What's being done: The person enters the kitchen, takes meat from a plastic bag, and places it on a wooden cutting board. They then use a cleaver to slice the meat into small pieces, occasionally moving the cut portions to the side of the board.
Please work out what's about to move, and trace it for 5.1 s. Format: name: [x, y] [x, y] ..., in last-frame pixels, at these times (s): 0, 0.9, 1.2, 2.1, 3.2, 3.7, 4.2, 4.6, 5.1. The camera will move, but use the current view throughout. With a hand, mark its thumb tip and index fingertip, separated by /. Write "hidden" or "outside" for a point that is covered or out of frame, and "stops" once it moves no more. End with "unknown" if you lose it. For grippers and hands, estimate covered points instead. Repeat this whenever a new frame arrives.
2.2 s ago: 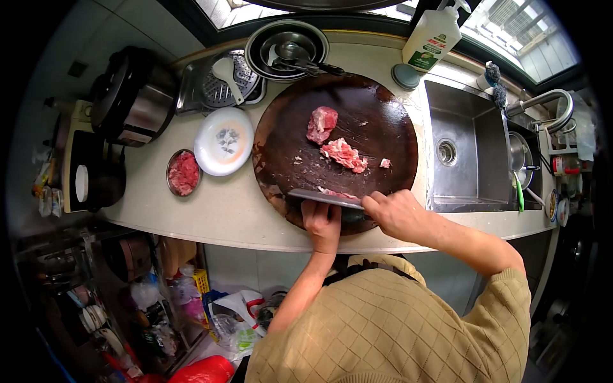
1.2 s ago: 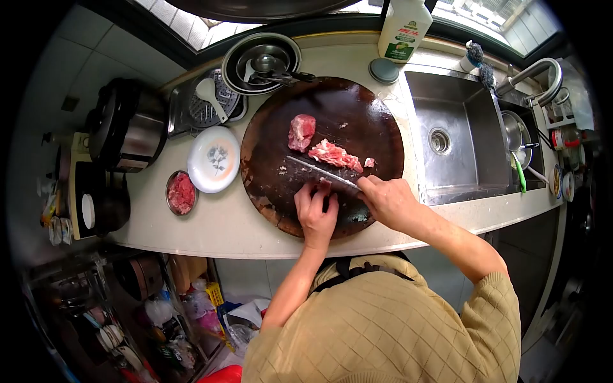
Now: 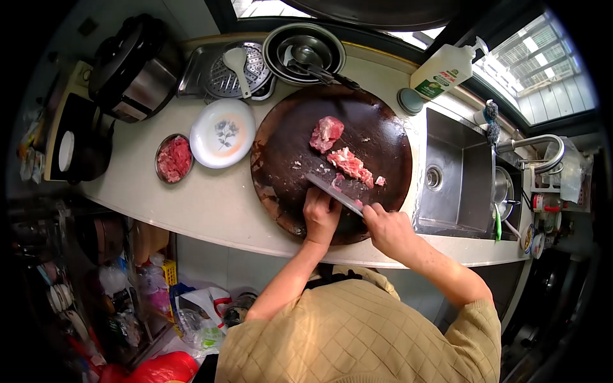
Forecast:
steel cleaver: [334, 193] [309, 166] [331, 184] [344, 169] [323, 166] [330, 194] [347, 182] [333, 199] [328, 170]
small piece of raw meat: hidden hidden [336, 186] [335, 196] [342, 207] [338, 203] [333, 200] [338, 197] [333, 199]
left hand: [336, 193]/[335, 191] [333, 197]/[333, 197] [333, 196]/[332, 197] [331, 201]/[332, 201] [338, 208]/[341, 206] [340, 210]/[341, 207] [329, 204]/[333, 197] [338, 201]/[337, 197] [335, 203]/[336, 202]
right hand: [369, 222]/[364, 207] [346, 195]/[348, 189] [360, 214]/[366, 207] [372, 202]/[380, 194] [355, 197]/[360, 192] [367, 222]/[367, 215] [377, 213]/[382, 207] [376, 235]/[373, 224] [363, 209]/[364, 202]

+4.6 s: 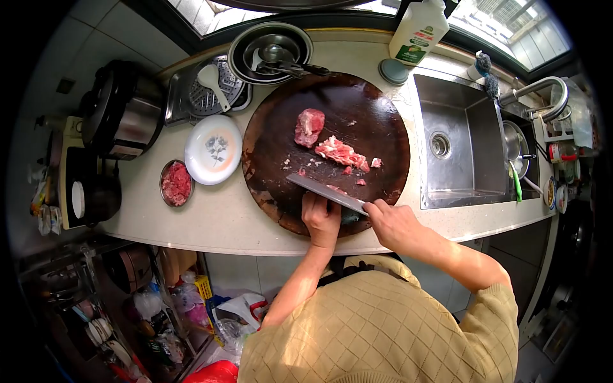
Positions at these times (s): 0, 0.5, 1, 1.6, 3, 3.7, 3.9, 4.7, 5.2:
steel cleaver: [326, 192] [314, 165] [305, 182] [308, 188] [299, 180] [328, 188] [295, 175] [315, 164] [304, 165]
right hand: [377, 222]/[372, 211] [358, 197]/[358, 190] [358, 205]/[355, 197] [364, 208]/[358, 199] [351, 198]/[349, 190] [374, 211]/[370, 204] [347, 195]/[344, 188] [352, 193]/[355, 185] [346, 193]/[347, 184]

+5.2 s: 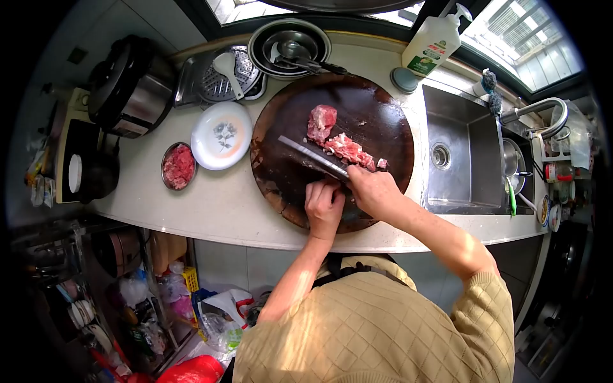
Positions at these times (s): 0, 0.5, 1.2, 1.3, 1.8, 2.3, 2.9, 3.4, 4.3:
steel cleaver: [314, 157] [306, 163] [328, 149] [331, 161] [311, 156] [308, 160] [311, 160] [339, 170] [336, 181]
right hand: [353, 188]/[355, 179] [351, 189]/[351, 179] [357, 185]/[361, 177] [362, 194]/[367, 186] [352, 192]/[350, 181] [351, 197]/[349, 185] [349, 192]/[352, 183] [375, 200]/[377, 193] [377, 207]/[373, 196]

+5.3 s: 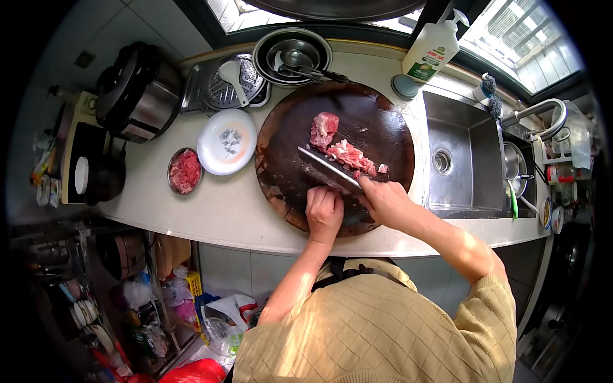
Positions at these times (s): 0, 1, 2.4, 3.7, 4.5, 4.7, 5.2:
steel cleaver: [329, 168] [382, 151] [330, 160] [330, 196] [320, 186] [332, 174] [316, 189]
thick chunk of raw meat: [324, 130] [326, 125] [323, 189] [328, 188] [332, 191] [328, 192] [328, 187]
left hand: [335, 194]/[337, 192] [333, 137]/[329, 126] [313, 190]/[312, 177] [332, 197]/[329, 184] [331, 196]/[330, 189] [329, 197]/[329, 194] [333, 194]/[328, 184]
right hand: [363, 197]/[366, 189] [386, 194]/[392, 189] [351, 200]/[354, 194] [368, 232]/[357, 204] [361, 221]/[350, 200] [361, 211]/[352, 190] [355, 221]/[342, 194]

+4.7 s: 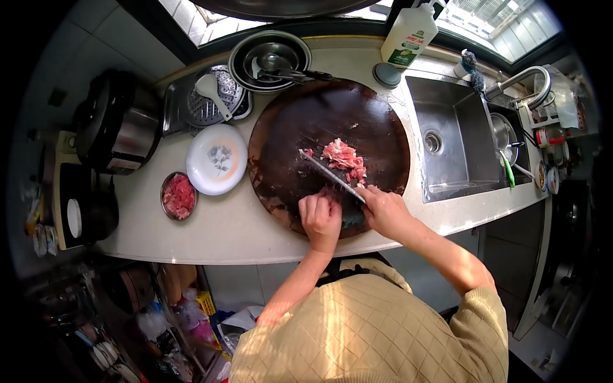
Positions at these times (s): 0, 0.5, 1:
steel cleaver: [331, 176] [318, 194] [329, 200]
right hand: [366, 209]/[354, 190] [362, 220]/[344, 195] [373, 226]/[357, 202]

